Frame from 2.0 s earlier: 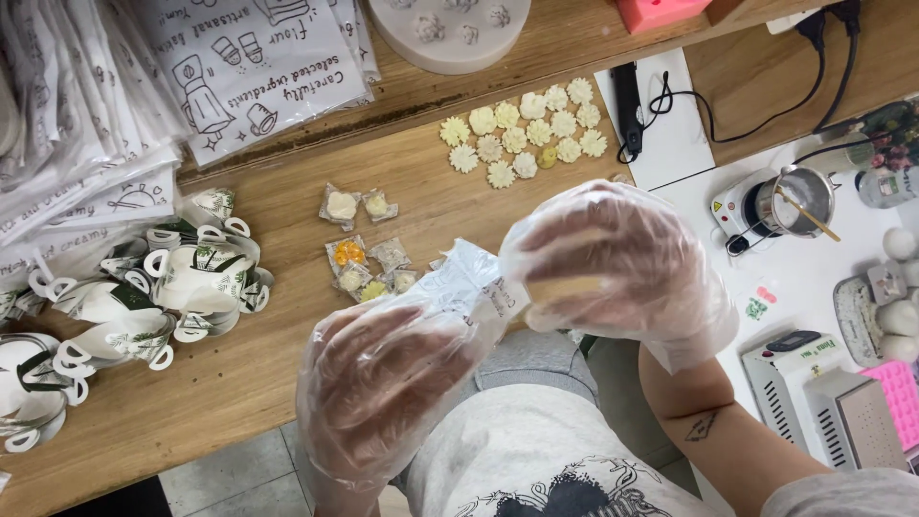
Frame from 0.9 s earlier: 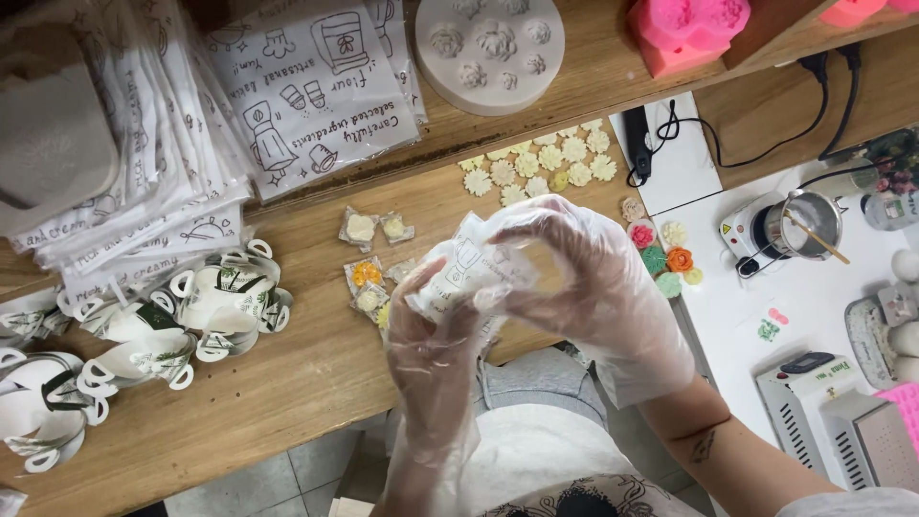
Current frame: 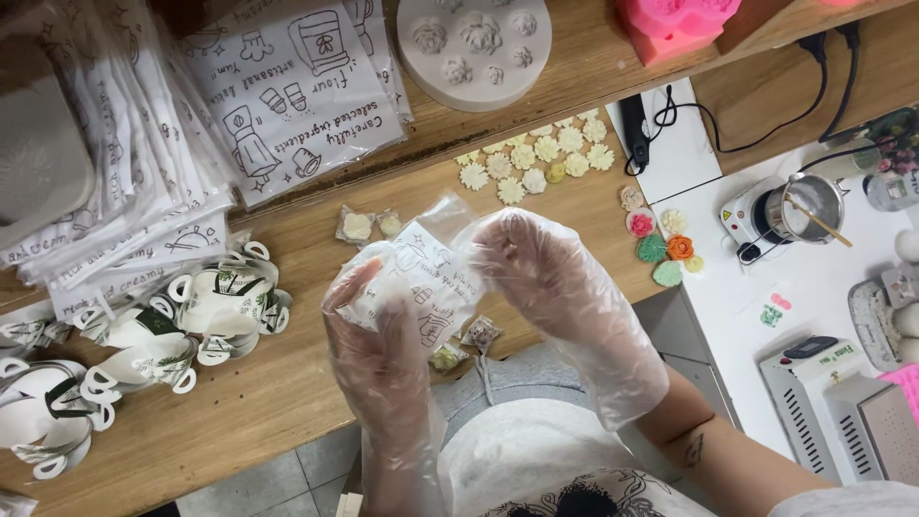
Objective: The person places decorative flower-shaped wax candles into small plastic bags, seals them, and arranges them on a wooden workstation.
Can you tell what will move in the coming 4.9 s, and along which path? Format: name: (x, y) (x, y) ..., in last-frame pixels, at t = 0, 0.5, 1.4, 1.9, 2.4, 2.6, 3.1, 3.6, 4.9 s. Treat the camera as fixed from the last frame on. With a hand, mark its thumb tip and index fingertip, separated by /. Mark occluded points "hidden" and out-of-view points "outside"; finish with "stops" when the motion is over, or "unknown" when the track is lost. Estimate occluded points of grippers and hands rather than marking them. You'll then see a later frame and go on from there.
printed plastic bag: (419, 280) (474, 282) (486, 254) (465, 267) (428, 277) (360, 291) (337, 337) (363, 323) (464, 259)
round white flower candle: hidden hidden (475, 272) (480, 281) (502, 269) (507, 249) (499, 193) (496, 191) (489, 194)
left hand: (403, 300)/(371, 274) (420, 243)/(500, 227) (442, 257)/(422, 214) (462, 273)/(427, 232) (390, 280)/(385, 266) (326, 295)/(322, 286) (302, 351)/(299, 337) (331, 335)/(325, 322) (434, 278)/(441, 280)
right hand: (470, 282)/(472, 252) (512, 311)/(485, 297) (493, 299)/(484, 254) (479, 309)/(468, 264) (498, 307)/(488, 263) (495, 278)/(499, 242) (487, 208)/(492, 190) (490, 208)/(494, 178) (474, 270)/(469, 260)

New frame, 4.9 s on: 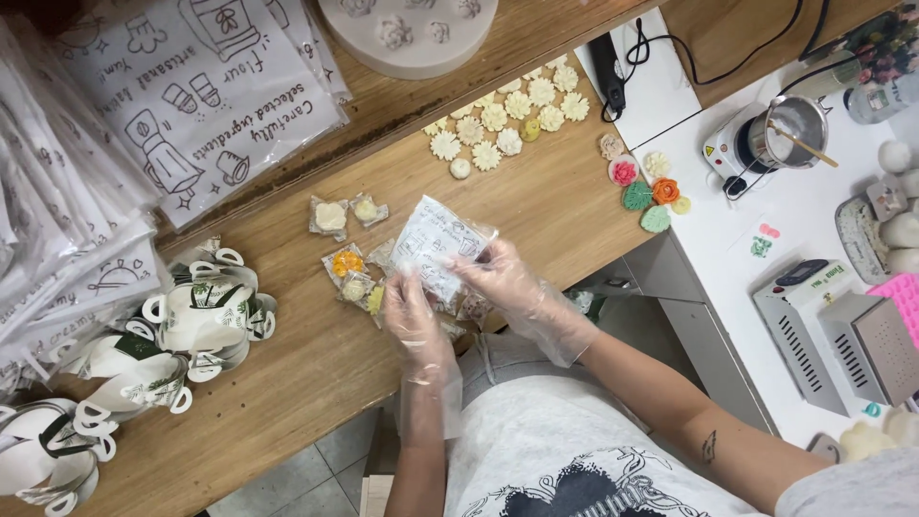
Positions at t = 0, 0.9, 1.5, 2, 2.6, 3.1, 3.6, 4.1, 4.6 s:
printed plastic bag: (437, 248) (415, 266) (388, 272) (385, 290) (13, 62) (110, 99) (127, 105) (143, 111) (143, 111)
printed plastic bag: hidden hidden hidden hidden hidden hidden hidden (439, 256) (391, 277)
left hand: (409, 271)/(416, 272) (416, 286)/(382, 231) (371, 269)/(376, 273) (344, 306)/(362, 310) (321, 125)/(166, 42) (360, 138)/(287, 95) (421, 220)/(384, 193) (467, 321)/(454, 293) (396, 301)/(371, 261)
right hand: (447, 260)/(442, 249) (442, 273)/(414, 220) (393, 250)/(386, 234) (437, 247)/(437, 253) outside (316, 6)/outside (458, 231)/(461, 222) (429, 260)/(442, 236) (410, 327)/(420, 280)

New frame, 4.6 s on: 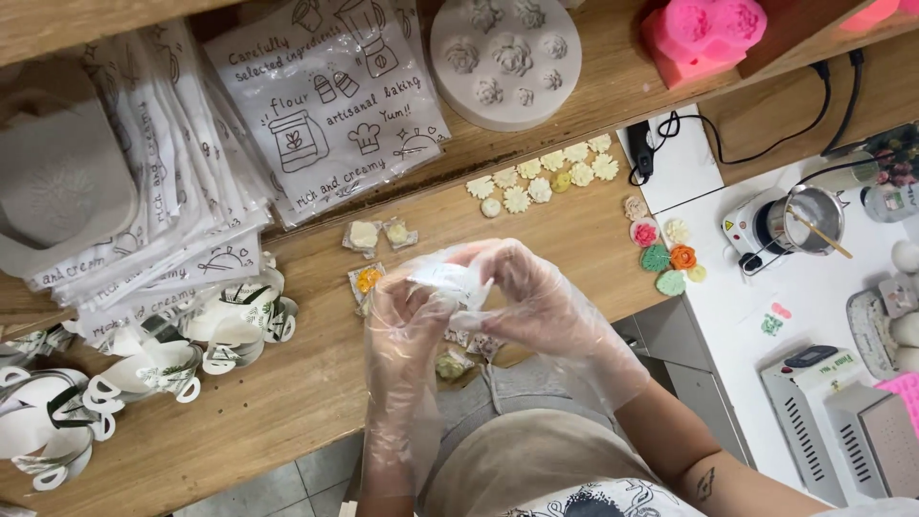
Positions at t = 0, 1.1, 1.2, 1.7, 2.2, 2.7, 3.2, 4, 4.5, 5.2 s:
printed plastic bag: (448, 280) (455, 277) (471, 293) (508, 299) (509, 328) (506, 359) (489, 306) (447, 286) (450, 294) (440, 290)
round pale yellow flower candle: hidden (448, 303) (450, 303) (464, 300) (454, 304) (444, 308) (432, 312) (402, 297) (392, 291) (412, 286)
left hand: (446, 304)/(421, 265) (421, 298)/(422, 281) (428, 329)/(441, 300) (496, 317)/(467, 269) (424, 312)/(474, 290) (492, 344)/(489, 305) (479, 310)/(452, 279) (451, 287)/(416, 259) (450, 287)/(412, 253) (353, 297)/(367, 228)
right hand: (462, 329)/(477, 286) (487, 299)/(504, 282) (516, 273)/(520, 256) (555, 239)/(548, 221) (514, 296)/(498, 264) (546, 306)/(550, 282) (506, 260)/(531, 230) (481, 274)/(487, 254) (510, 261)/(524, 241) (495, 313)/(466, 270)

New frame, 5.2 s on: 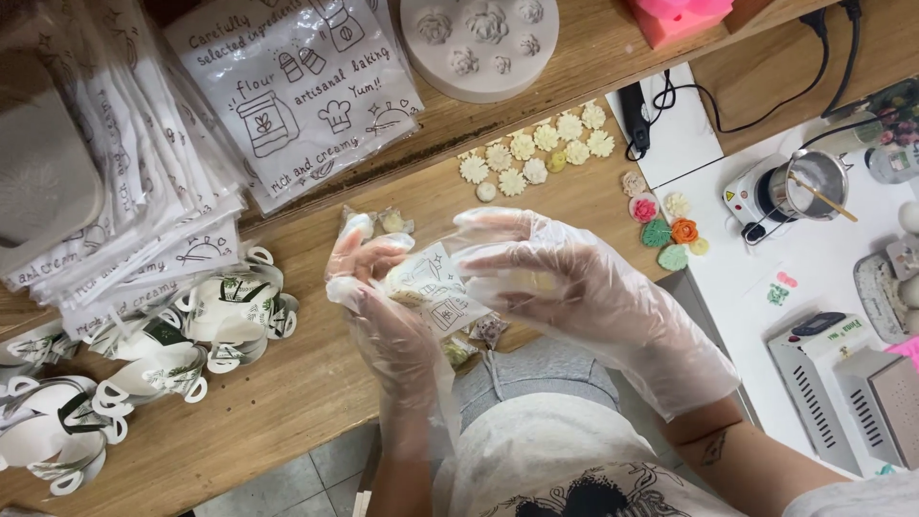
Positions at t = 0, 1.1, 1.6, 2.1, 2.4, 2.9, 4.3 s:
printed plastic bag: (434, 287) (482, 314) (409, 309) (394, 337) (394, 335) (395, 335) (399, 344)
round pale yellow flower candle: (405, 284) hidden (516, 258) (511, 249) (509, 244) (505, 236) hidden
left hand: (345, 299)/(358, 228) (449, 295)/(449, 297) (368, 300)/(378, 306) (354, 324)/(359, 340) (355, 322)/(360, 340) (354, 322)/(359, 343) (360, 328)/(363, 348)
right hand: (490, 307)/(458, 266) (485, 332)/(473, 296) (510, 277)/(508, 252) (523, 241)/(519, 240) (523, 237)/(524, 232) (500, 245)/(515, 222) (499, 213)/(497, 198)

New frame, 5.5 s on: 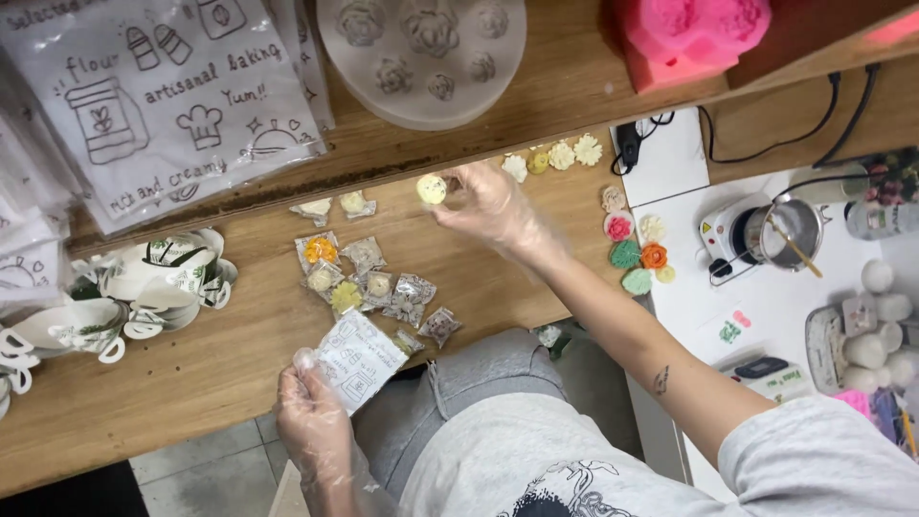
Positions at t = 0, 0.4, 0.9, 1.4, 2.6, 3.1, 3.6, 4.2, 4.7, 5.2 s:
printed plastic bag: (356, 359) (369, 368) (373, 384) (451, 347) (470, 336) (468, 338) (481, 305) (445, 305) (426, 328) (403, 333)
round pale yellow flower candle: (432, 188) (449, 289) (509, 386) (643, 404) (678, 302) (695, 282) stops
left hand: (312, 360)/(320, 361) (322, 379)/(330, 379) (324, 394)/(328, 387) (415, 329)/(415, 329) (451, 307)/(450, 307) (445, 309)/(443, 311) (446, 281)/(443, 278) (438, 309)/(419, 279) (410, 300)/(411, 294) (340, 285)/(361, 302)
right hand: (431, 208)/(438, 179) (445, 328)/(445, 259) (496, 425)/(506, 348) (591, 433)/(653, 370) (656, 299)/(679, 298) (683, 292)/(719, 288) (519, 295)/(515, 252) (462, 273)/(458, 278) (442, 303)/(440, 296) (473, 284)/(475, 304)

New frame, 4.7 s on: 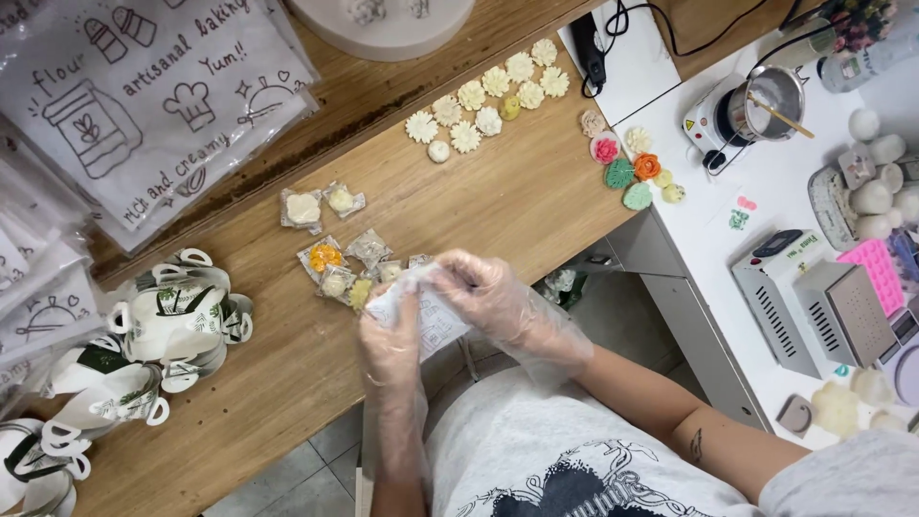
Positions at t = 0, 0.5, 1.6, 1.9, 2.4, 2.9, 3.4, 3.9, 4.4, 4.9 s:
printed plastic bag: (424, 309) (404, 320) (196, 18) (167, 12) outside (80, 77) stops
printed plastic bag with candle inside: (418, 282) (418, 282) (418, 282) (418, 282) (418, 282) (405, 289) (412, 254) (397, 309) (398, 318) (375, 313)
left hand: (401, 285)/(401, 280) (329, 287)/(355, 299) (234, 149)/(1, 0) (287, 49)/outside (53, 358)/outside outside (357, 323)/(335, 308) (341, 294)/(332, 231) (331, 308)/(331, 261) (358, 314)/(323, 273)
right hand: (432, 280)/(428, 274) (458, 254)/(464, 274) outside outside (512, 230)/(511, 226) (408, 290)/(415, 247) (417, 258)/(406, 240) (446, 355)/(433, 343) (428, 357)/(436, 340) (456, 378)/(453, 351)

